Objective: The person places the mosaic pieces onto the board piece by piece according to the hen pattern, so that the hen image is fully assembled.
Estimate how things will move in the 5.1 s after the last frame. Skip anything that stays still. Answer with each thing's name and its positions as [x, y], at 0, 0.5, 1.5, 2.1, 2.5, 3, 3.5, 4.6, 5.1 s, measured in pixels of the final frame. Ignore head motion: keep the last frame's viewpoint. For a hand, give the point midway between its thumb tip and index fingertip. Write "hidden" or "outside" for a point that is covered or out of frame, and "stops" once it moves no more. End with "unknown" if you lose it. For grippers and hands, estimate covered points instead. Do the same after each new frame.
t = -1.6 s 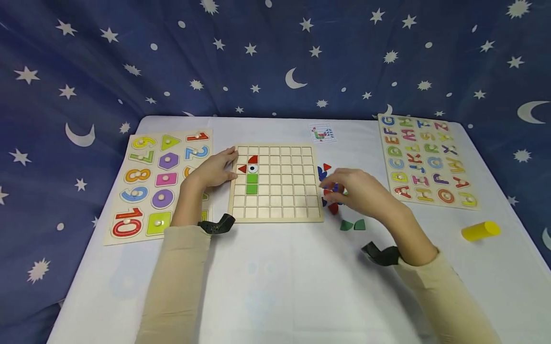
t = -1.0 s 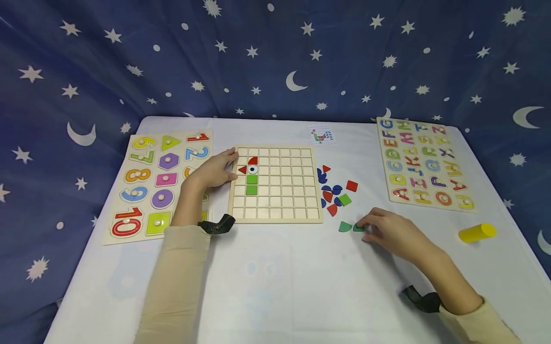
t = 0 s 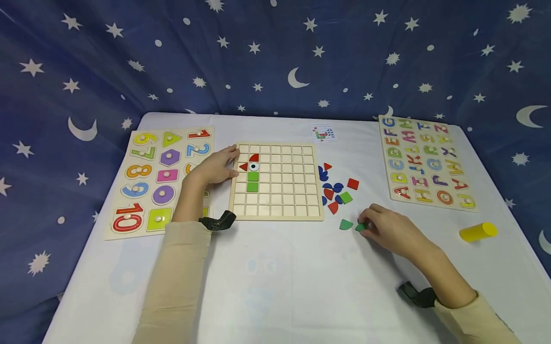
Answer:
dark green quarter-circle piece: [360, 227] [362, 224] [361, 218] [297, 201] [263, 189] [252, 194] stops
right hand: [359, 231] [359, 226] [360, 222] [297, 198] [263, 191] [252, 192] [252, 195] stops

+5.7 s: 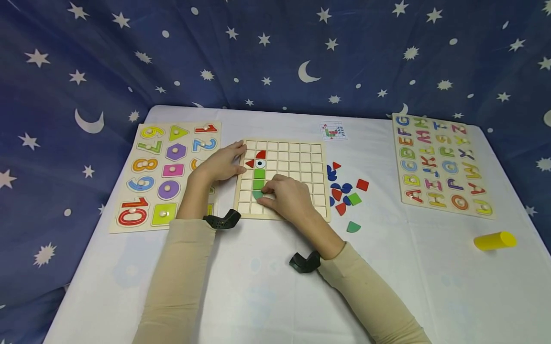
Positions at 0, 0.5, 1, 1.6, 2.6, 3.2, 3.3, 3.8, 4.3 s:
light green square piece: [355, 199] [355, 199] [355, 199] [355, 199] [355, 199] [355, 199] [355, 199] [344, 196] [296, 197]
right hand: [259, 197] [259, 196] [259, 196] [332, 188] [356, 200] [355, 199] [356, 199] [345, 198] [298, 198]

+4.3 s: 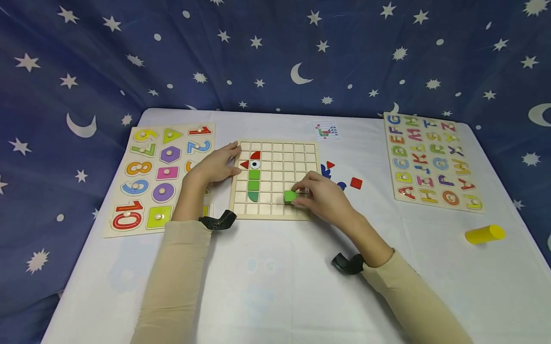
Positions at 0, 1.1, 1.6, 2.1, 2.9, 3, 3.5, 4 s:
light green square piece: [290, 197] [263, 196] stops
right hand: [292, 198] [264, 197] [266, 197] [266, 198] [265, 197] [263, 196] [254, 196] [252, 197]

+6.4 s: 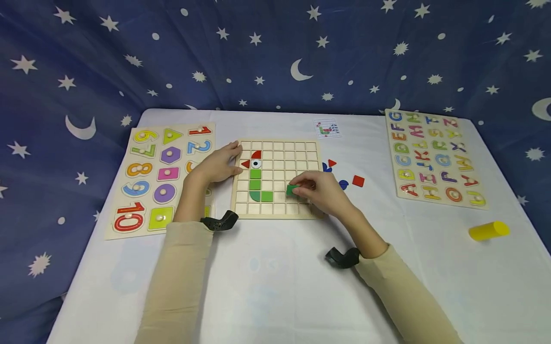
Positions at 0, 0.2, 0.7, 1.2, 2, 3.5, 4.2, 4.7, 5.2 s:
dark green quarter-circle piece: [292, 191] [280, 193] stops
red triangle piece: [331, 162] [331, 162] [331, 162] [331, 162] [331, 162] [334, 164] [334, 164] [307, 169] [269, 204]
right hand: [291, 191] [280, 192] [278, 195] [275, 195] [275, 196] [332, 164] [334, 164] [305, 171] [268, 203]

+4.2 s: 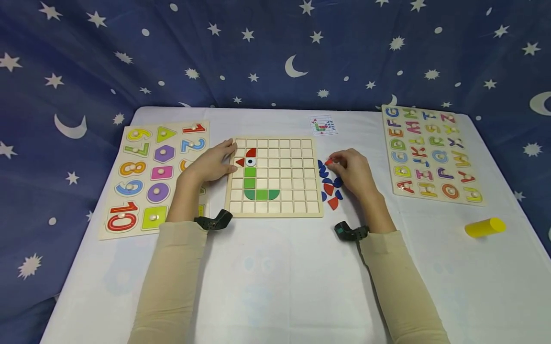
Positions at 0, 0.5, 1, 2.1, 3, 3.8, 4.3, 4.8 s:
red triangle piece: [330, 161] [301, 167] [263, 202] [261, 206] stops
right hand: [329, 162] [300, 169] [262, 201] [259, 208] [258, 208] [259, 207] [303, 174] [347, 177]

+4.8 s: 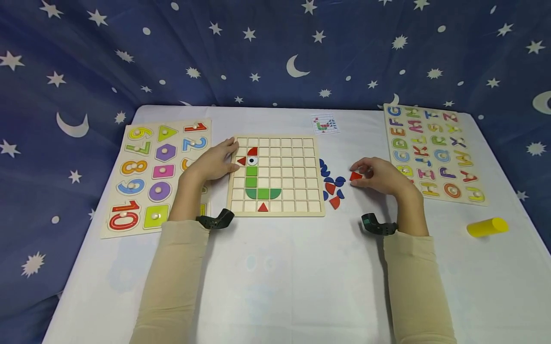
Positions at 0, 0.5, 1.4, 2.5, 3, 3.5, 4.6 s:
red quarter-circle piece: [331, 188] [331, 188] [329, 188] [268, 176] [264, 180] stops
right hand: [349, 177] [337, 183] [330, 191] [269, 174] [265, 178] stops

